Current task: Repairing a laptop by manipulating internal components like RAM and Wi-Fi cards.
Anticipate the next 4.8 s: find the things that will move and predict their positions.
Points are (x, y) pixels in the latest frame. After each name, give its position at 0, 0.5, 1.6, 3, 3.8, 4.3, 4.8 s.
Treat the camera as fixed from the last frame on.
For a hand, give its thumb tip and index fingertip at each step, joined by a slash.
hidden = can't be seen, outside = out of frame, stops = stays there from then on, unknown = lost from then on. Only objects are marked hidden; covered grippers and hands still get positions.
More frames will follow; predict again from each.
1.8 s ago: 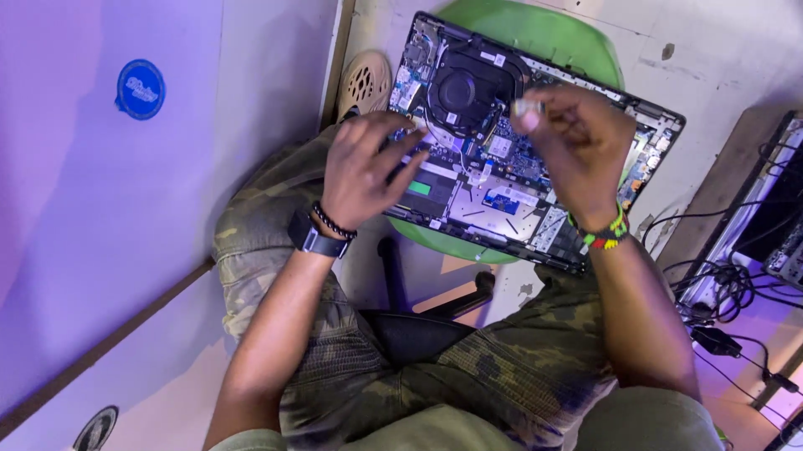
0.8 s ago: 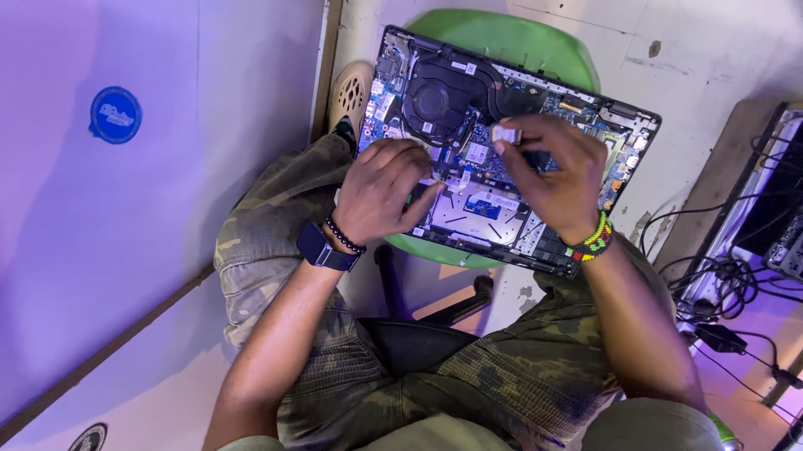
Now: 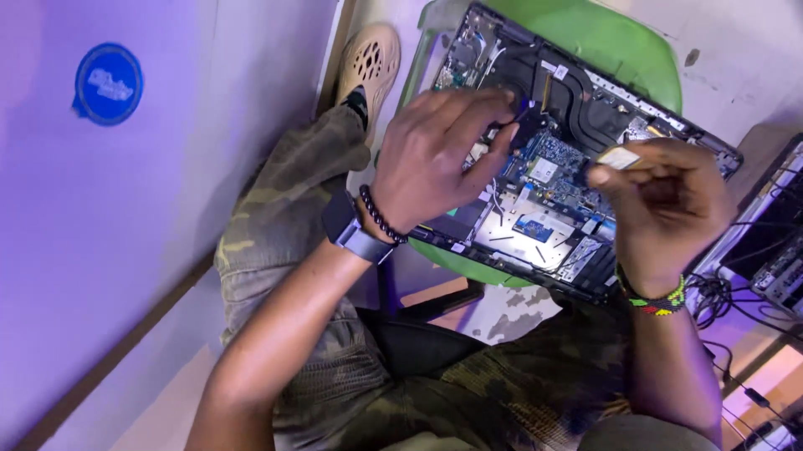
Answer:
open black laptop: (565, 157) (565, 157) (565, 157) (565, 157) (555, 162) (550, 162) (551, 168)
small Wi-Fi card with white label: (617, 158) (567, 162) (585, 153) (584, 154) (587, 151) (635, 115) (700, 95)
thin black and white antenna wires: (494, 188) (496, 195) (506, 181) (477, 157) (481, 163) stops
left hand: (512, 130)/(509, 112) (512, 157)/(505, 131) (504, 191)/(511, 166) (449, 118)/(473, 104) (443, 113)/(439, 63) (444, 111)/(431, 50) (444, 107)/(435, 35)
right hand: (591, 164)/(638, 153) (559, 165)/(579, 154) (574, 158)/(594, 144) (572, 159)/(593, 147) (576, 158)/(599, 143) (625, 120)/(648, 113) (697, 106)/(713, 60)

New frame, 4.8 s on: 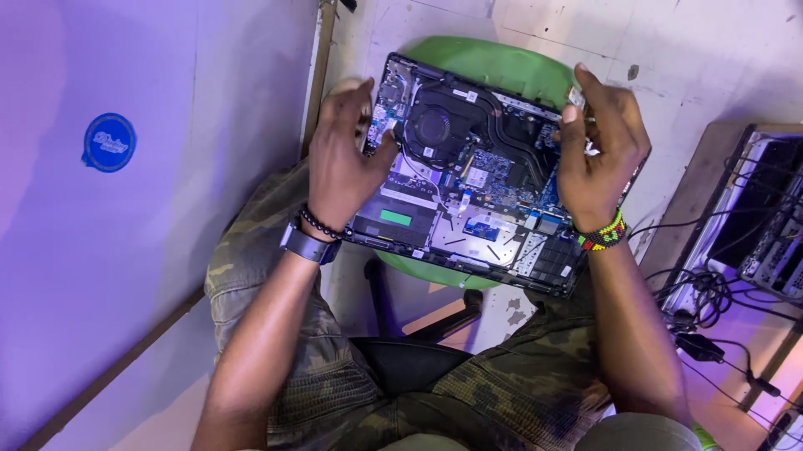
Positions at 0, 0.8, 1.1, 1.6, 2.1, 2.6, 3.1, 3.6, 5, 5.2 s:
small Wi-Fi card with white label: (576, 98) (606, 108) (604, 101) (574, 85) (566, 84) (557, 88) (511, 155) (453, 244) (451, 230) (451, 230)
left hand: (387, 135)/(369, 80) (458, 169)/(472, 151) (390, 120)/(376, 99) (463, 183)/(488, 149) (454, 173)/(453, 134) (461, 174)/(465, 142) (452, 165)/(462, 153) (457, 152)/(464, 146) (468, 146)/(473, 141) (464, 146)/(475, 141)
right hand: (574, 106)/(579, 70) (603, 115)/(616, 82) (597, 109)/(612, 76) (568, 91)/(580, 59) (557, 90)/(570, 59) (547, 93)/(560, 64) (502, 169)/(507, 139) (452, 258)/(452, 232) (498, 132)/(501, 120) (502, 131)/(505, 119)

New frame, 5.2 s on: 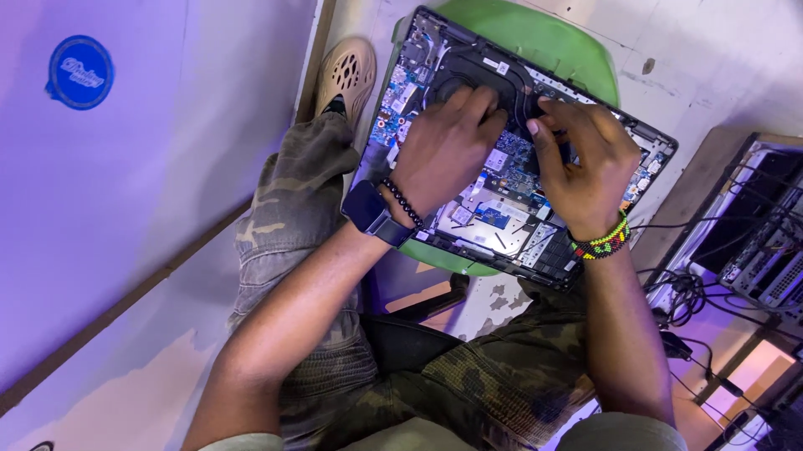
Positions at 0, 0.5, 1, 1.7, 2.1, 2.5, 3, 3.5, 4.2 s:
right hand: (535, 114)/(540, 101) (530, 118)/(536, 104) (533, 125)/(539, 112) (532, 128)/(539, 113) (530, 129)/(539, 114) (527, 130)/(536, 116) (531, 125)/(538, 110) stops

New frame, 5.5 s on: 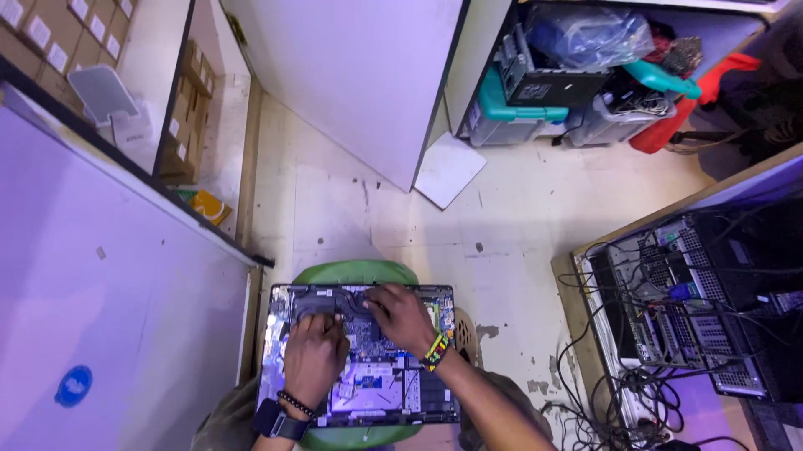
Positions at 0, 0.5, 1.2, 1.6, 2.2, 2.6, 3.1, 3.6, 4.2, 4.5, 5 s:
left hand: (343, 336)/(339, 331) (342, 328)/(336, 325) (339, 326)/(340, 322) (339, 321)/(336, 321) (338, 321)/(332, 325) (338, 324)/(334, 323) (336, 323)/(336, 319) (341, 334)/(339, 326) (341, 332)/(338, 324) (341, 331)/(338, 321) (332, 331)/(333, 321)
right hand: (366, 302)/(365, 293) (356, 303)/(356, 295) (348, 305)/(341, 308) (349, 304)/(337, 308) (349, 306)/(338, 308) (351, 304)/(337, 310) (348, 303)/(338, 311) (345, 304)/(335, 309) (346, 303)/(337, 312) (345, 305)/(337, 310) (342, 310)/(339, 311)

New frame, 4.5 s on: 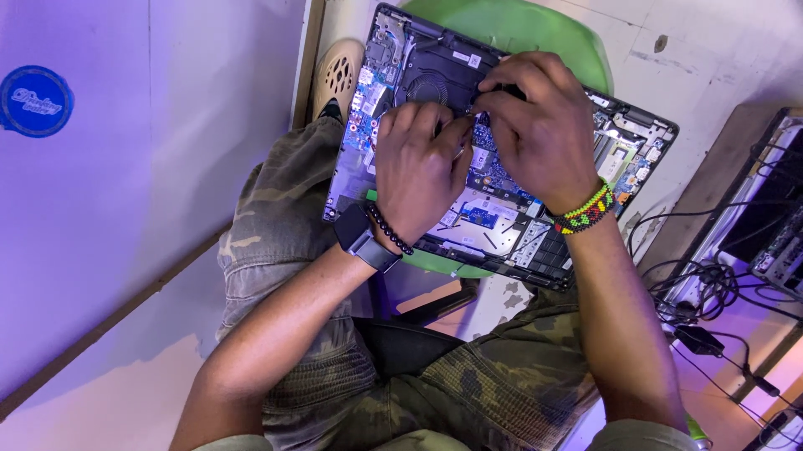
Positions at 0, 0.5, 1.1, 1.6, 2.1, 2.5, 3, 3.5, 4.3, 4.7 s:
left hand: (470, 140)/(470, 122) (457, 136)/(463, 119) (458, 153)/(468, 115) (451, 157)/(469, 119) (449, 162)/(467, 115) (479, 139)/(471, 112) (473, 120)/(465, 110) (457, 111)/(457, 122) (469, 114)/(465, 108) (466, 108)/(462, 111)
right hand: (499, 101)/(479, 104) (484, 106)/(476, 104) (486, 104)/(471, 98) (485, 103)/(471, 100) (489, 98)/(475, 102) (490, 99)/(489, 94) (504, 92)/(499, 85) (572, 47)/(568, 44) (579, 57)/(592, 44) (570, 62)/(582, 50)

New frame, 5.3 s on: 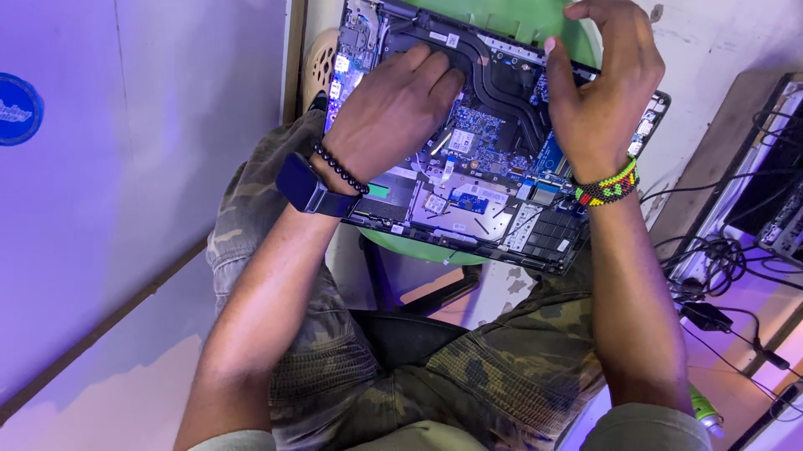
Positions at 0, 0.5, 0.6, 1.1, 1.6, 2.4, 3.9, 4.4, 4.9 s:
left hand: (440, 87)/(449, 84) (442, 91)/(453, 80) (447, 92)/(450, 86) (453, 97)/(445, 95) (456, 87)/(446, 94) (455, 98)/(449, 90) (453, 96)/(447, 93) (454, 91)/(444, 98) (445, 87)/(442, 102)

